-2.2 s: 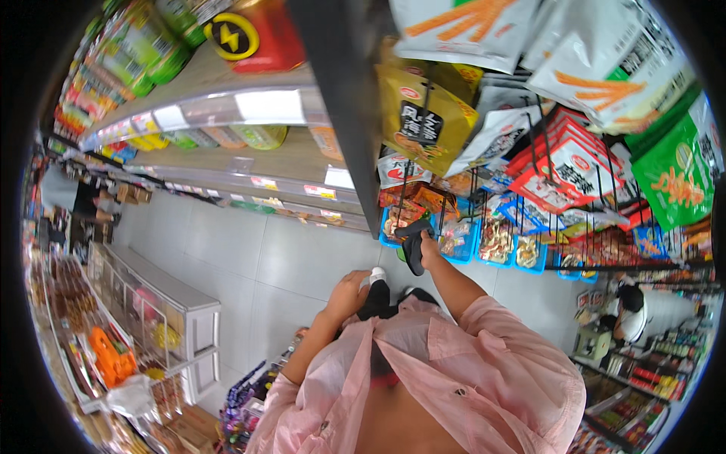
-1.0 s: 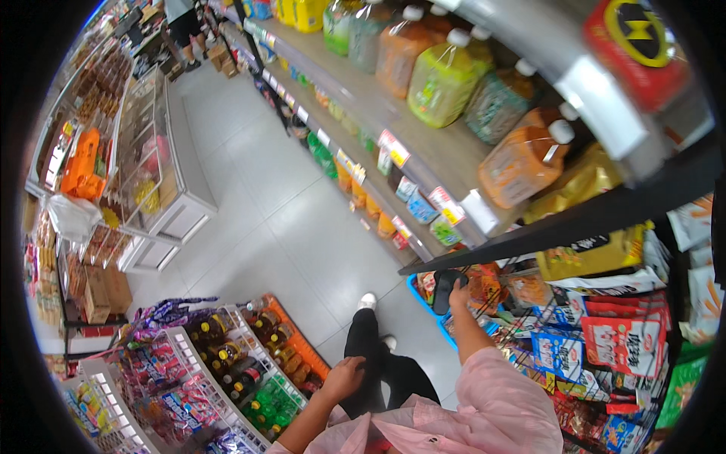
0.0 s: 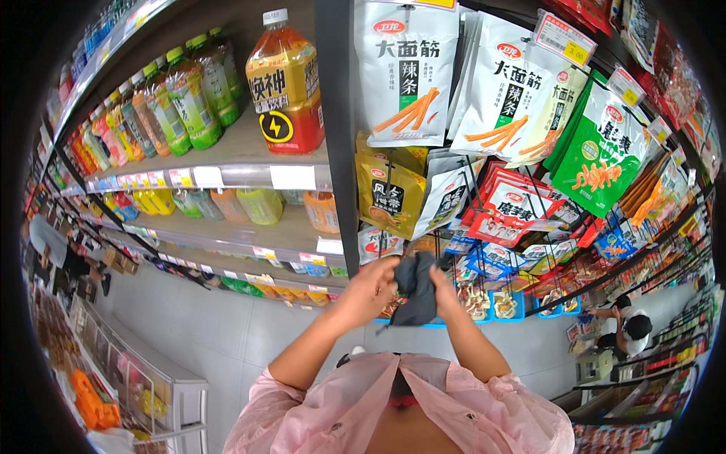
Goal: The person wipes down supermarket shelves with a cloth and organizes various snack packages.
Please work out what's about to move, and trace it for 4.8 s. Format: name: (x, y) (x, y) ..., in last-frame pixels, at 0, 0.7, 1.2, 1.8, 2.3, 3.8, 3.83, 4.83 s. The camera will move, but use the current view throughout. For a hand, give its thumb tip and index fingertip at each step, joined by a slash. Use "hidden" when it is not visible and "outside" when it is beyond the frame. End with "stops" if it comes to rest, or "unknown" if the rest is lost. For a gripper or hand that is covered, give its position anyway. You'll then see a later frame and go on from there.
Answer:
grey and green cleaning cloth: (415, 291) (386, 186) (385, 185) (385, 183) (448, 231) (488, 281) (495, 276) (503, 191)
large white spicy strip snack bag: (406, 70) (388, 56) (393, 61) (398, 73) stops
left hand: (395, 289)/(397, 264) (397, 125)/(403, 95) (388, 148)/(382, 134) (391, 177)/(379, 155) (415, 253)/(417, 231) (451, 164)/(454, 155) (451, 166)/(455, 157) (482, 241)/(487, 223)
right hand: (431, 267)/(419, 263) (397, 138)/(397, 140) (379, 128)/(393, 118) (384, 178)/(382, 177) (472, 210)/(457, 202) (511, 256)/(494, 249) (518, 253)/(503, 246) (516, 156)/(514, 153)

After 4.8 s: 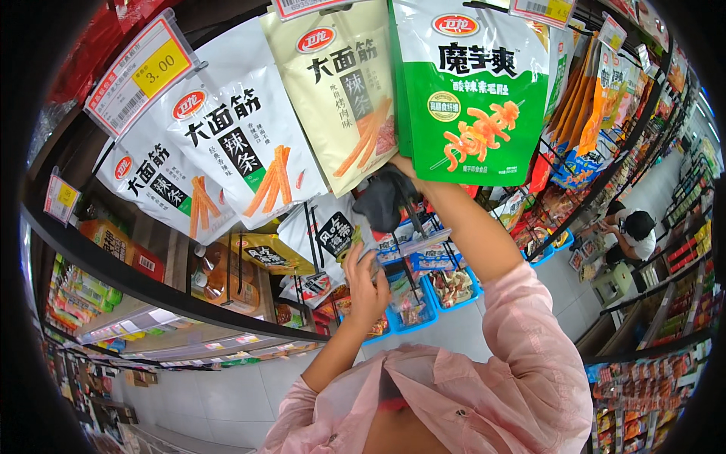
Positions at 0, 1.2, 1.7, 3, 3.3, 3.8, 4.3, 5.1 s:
grey and green cleaning cloth: (386, 197) (437, 284) (441, 285) hidden (490, 218) (503, 207) (505, 167) (552, 212)
left hand: (379, 270)/(372, 251) (385, 204)/(386, 173) (374, 143)/(371, 127) (373, 287)/(371, 265) (454, 287)/(465, 283) (480, 212)/(483, 202) (493, 217)/(499, 201) (498, 220)/(495, 201)
right hand: (382, 150)/(382, 145) (452, 255)/(435, 255) (453, 257)/(436, 257) (440, 115)/(435, 119) (478, 179)/(469, 182) (511, 182)/(497, 186) (525, 132)/(513, 129) (563, 170)/(541, 174)

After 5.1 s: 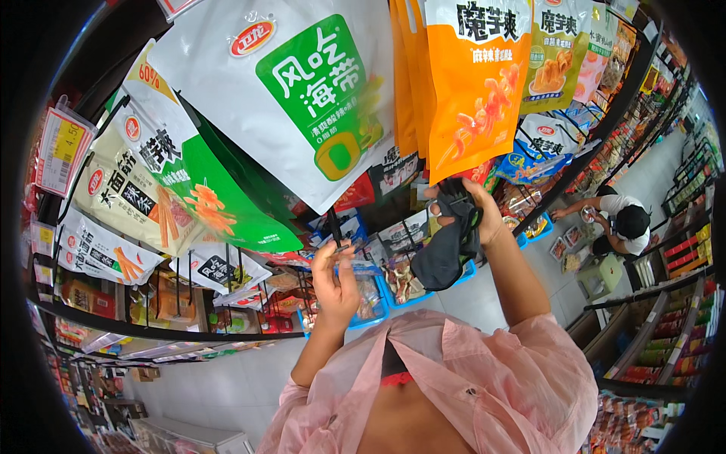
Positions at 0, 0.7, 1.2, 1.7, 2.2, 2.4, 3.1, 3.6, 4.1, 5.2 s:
grey and green cleaning cloth: (448, 238) (431, 244) (346, 225) (397, 294) (445, 334) (461, 319) (493, 145) (500, 167) (540, 175) (517, 125)
left hand: (345, 261)/(331, 243) (343, 272)/(320, 248) (339, 294)/(337, 283) (386, 305)/(371, 280) (436, 301)/(436, 284) (447, 322)/(450, 315) (464, 252)/(463, 247) (471, 248)/(467, 243) (480, 241)/(478, 231) (485, 247)/(482, 240)
right hand: (472, 178)/(437, 187) (475, 200)/(461, 193) (332, 241)/(329, 224) (396, 259)/(381, 263) (455, 301)/(434, 298) (463, 299)/(441, 306) (500, 103)/(487, 99) (509, 146)/(489, 150) (553, 153)/(531, 146) (523, 93)/(512, 85)

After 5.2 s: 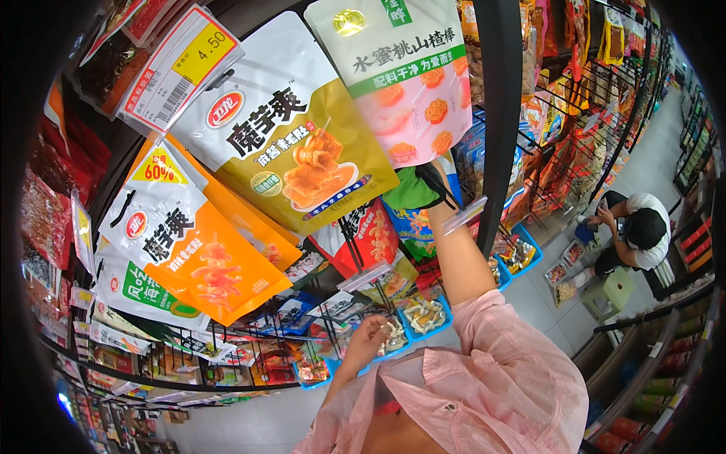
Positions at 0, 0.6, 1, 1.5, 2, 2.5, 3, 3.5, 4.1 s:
grey and green cleaning cloth: (415, 187) (438, 242) (436, 190) (452, 250) (439, 288) (440, 259) (437, 252) (468, 280) (442, 273)
red konjac snack packets with 50% label: (358, 236) (358, 236) (358, 236) (358, 236) (364, 233) (373, 260) (381, 270) (388, 272) (374, 250)
left hand: (387, 329)/(385, 322) (398, 328)/(397, 319) (403, 329)/(402, 320) (339, 273)/(333, 260) (335, 193)/(332, 186) (350, 250)/(342, 248) (352, 276)/(344, 247) (355, 293)/(311, 278) (344, 255)/(319, 249)
right hand: (416, 146)/(402, 141) (460, 204)/(444, 202) (467, 171)/(438, 166) (477, 225)/(448, 214) (442, 263)/(426, 259) (435, 251)/(429, 232) (428, 242)/(417, 219) (439, 277)/(446, 260) (418, 259)/(420, 250)

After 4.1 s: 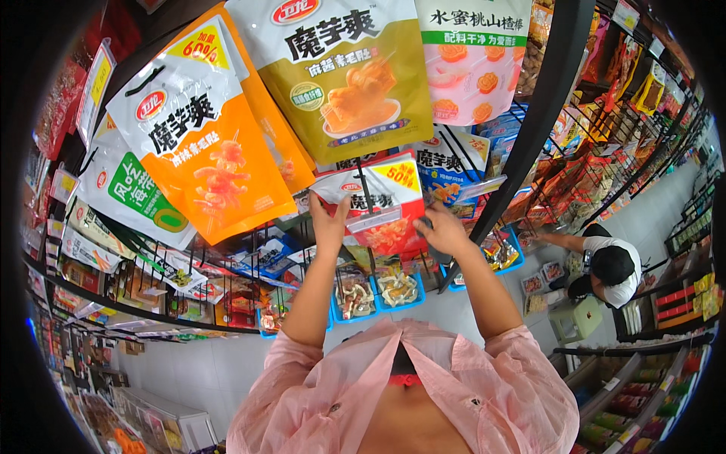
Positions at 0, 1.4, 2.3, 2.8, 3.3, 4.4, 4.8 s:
grey and green cleaning cloth: (437, 244) (547, 211) (538, 168) (528, 165) (567, 174) (548, 231) (533, 249)
left hand: (346, 201)/(321, 190) (311, 260)/(303, 249) (365, 286)/(353, 279) (388, 273)/(378, 267) (399, 266)/(389, 259) (503, 250)/(500, 247) (492, 275)/(489, 266)
right hand: (417, 224)/(421, 216) (582, 198)/(562, 180) (528, 142)/(517, 120) (526, 133)/(517, 117) (574, 158)/(563, 145) (555, 216)/(541, 218) (537, 227)/(521, 228)

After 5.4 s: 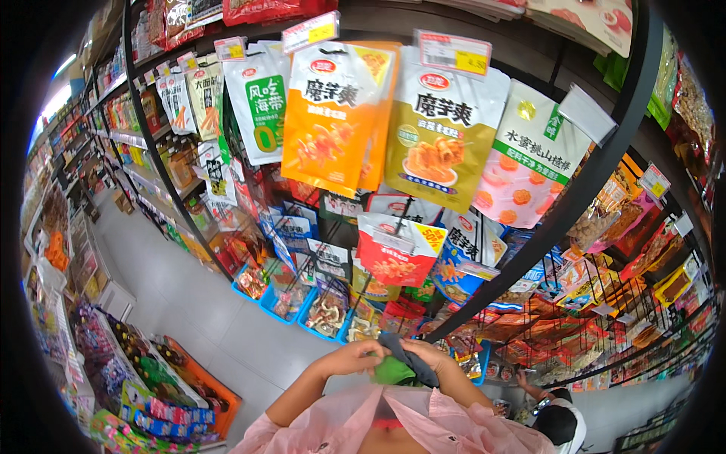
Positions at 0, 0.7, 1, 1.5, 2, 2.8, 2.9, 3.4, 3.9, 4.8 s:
grey and green cleaning cloth: (403, 362) (402, 313) (486, 250) (530, 36) (539, 73) (601, 140) (597, 142) (516, 57) (484, 57) (487, 57)
left hand: (379, 362)/(381, 361) (292, 351)/(294, 338) (307, 329)/(314, 315) (337, 318)/(348, 310) (344, 318)/(359, 316) (353, 330)/(368, 328) (353, 329)/(368, 328) (335, 332)/(349, 329) (335, 325)/(349, 321) (338, 328)/(352, 324)
right hand: (400, 340)/(389, 343) (428, 295)/(409, 283) (528, 256)/(531, 213) (563, 37)/(529, 10) (549, 76)/(553, 74) (574, 134)/(577, 113) (578, 138)/(571, 120) (529, 66)/(529, 44) (464, 60)/(470, 47) (468, 53)/(468, 45)

